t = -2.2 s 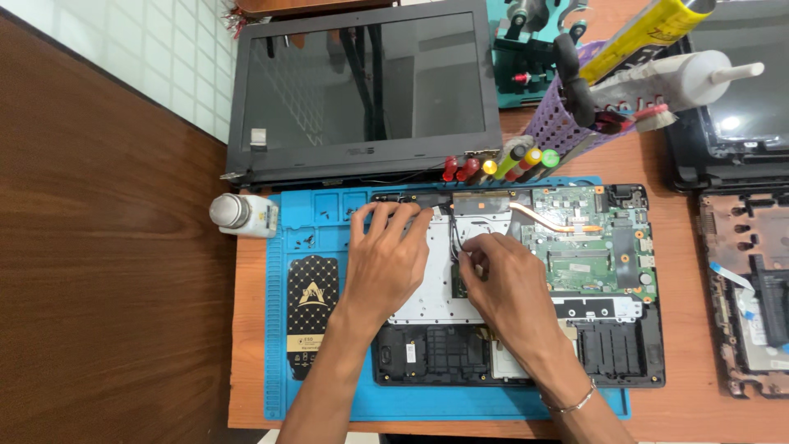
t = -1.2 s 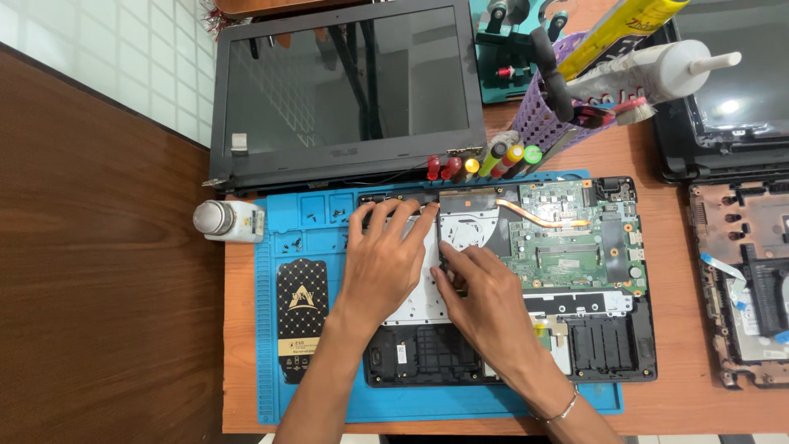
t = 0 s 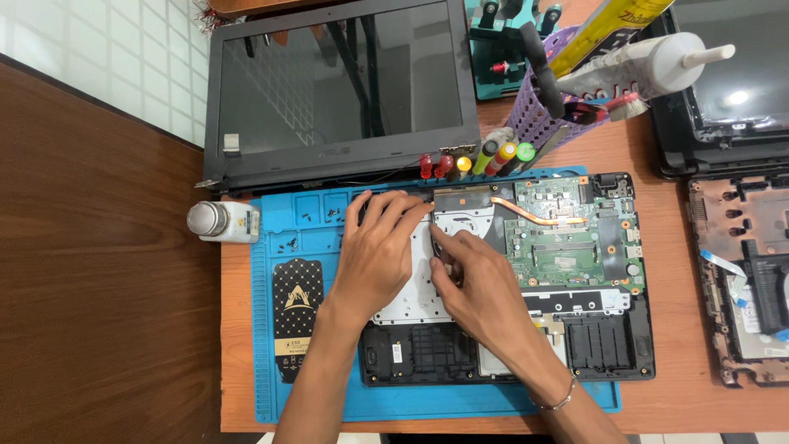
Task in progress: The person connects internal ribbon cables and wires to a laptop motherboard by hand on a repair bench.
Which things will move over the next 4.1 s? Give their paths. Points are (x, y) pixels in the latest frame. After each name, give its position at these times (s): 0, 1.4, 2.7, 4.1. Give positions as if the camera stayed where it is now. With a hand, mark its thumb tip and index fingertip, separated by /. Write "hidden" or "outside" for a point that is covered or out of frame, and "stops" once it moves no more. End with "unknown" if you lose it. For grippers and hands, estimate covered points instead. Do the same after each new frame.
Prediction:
left hand: (402, 233)/(427, 207) (396, 237)/(426, 210) (399, 230)/(422, 203) (412, 218)/(417, 203)
right hand: (432, 261)/(431, 230) (435, 262)/(429, 225) (442, 248)/(434, 223) (437, 243)/(442, 234)

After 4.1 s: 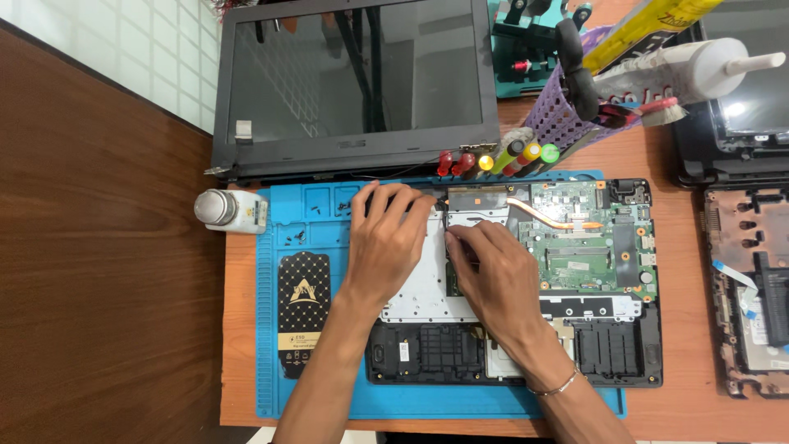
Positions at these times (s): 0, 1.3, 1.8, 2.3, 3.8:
right hand: (450, 241)/(455, 232) (452, 238)/(453, 223) (450, 243)/(449, 224) (442, 249)/(439, 226) (453, 236)/(456, 227)

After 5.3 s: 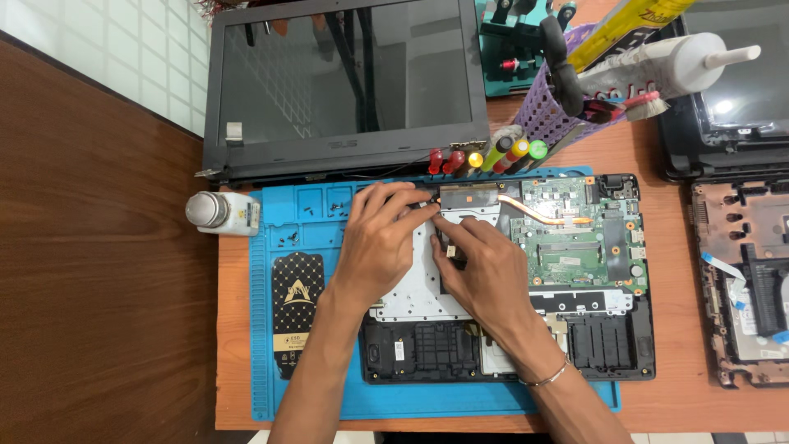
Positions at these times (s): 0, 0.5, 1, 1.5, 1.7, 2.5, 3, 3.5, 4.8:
left hand: (409, 224)/(433, 206) (403, 219)/(424, 197) (398, 220)/(424, 198) (402, 220)/(427, 196) (404, 217)/(428, 196) (412, 214)/(427, 195) (414, 215)/(426, 197) (414, 214)/(425, 195) (436, 216)/(426, 197)
right hand: (435, 244)/(438, 219) (434, 242)/(434, 215) (438, 240)/(435, 212) (436, 240)/(435, 211) (438, 252)/(435, 211) (435, 254)/(431, 209) (436, 230)/(437, 213) (449, 228)/(453, 222) (440, 255)/(442, 241)

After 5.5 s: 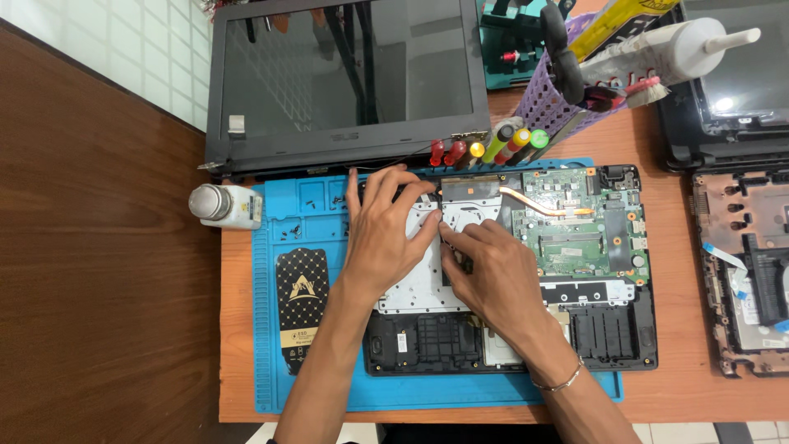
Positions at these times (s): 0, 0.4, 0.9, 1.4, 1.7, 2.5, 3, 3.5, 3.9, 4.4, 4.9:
left hand: (437, 217)/(431, 193) (435, 211)/(433, 193) (443, 219)/(431, 190) (441, 227)/(430, 189) (435, 220)/(432, 191) (427, 210)/(431, 190) (440, 224)/(431, 192) (441, 224)/(431, 191) (441, 224)/(431, 189) (443, 238)/(431, 191) (445, 241)/(430, 190)
right hand: (447, 254)/(443, 231) (445, 260)/(444, 235) (450, 282)/(451, 252) (442, 268)/(445, 257) (438, 273)/(442, 258) (456, 261)/(462, 254) (447, 271)/(443, 246) (451, 265)/(447, 245) (459, 257)/(454, 243) (460, 267)/(458, 248) (460, 266)/(462, 248)

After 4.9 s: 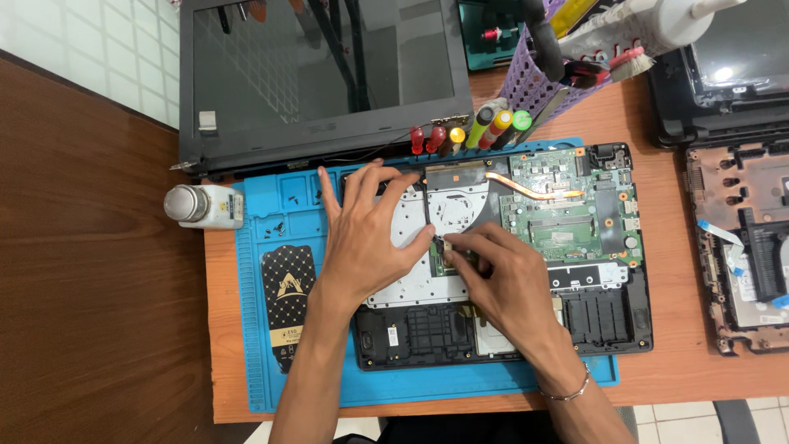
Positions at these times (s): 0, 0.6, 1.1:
left hand: (431, 232)/(414, 180) (414, 222)/(414, 181) (413, 235)/(425, 228)

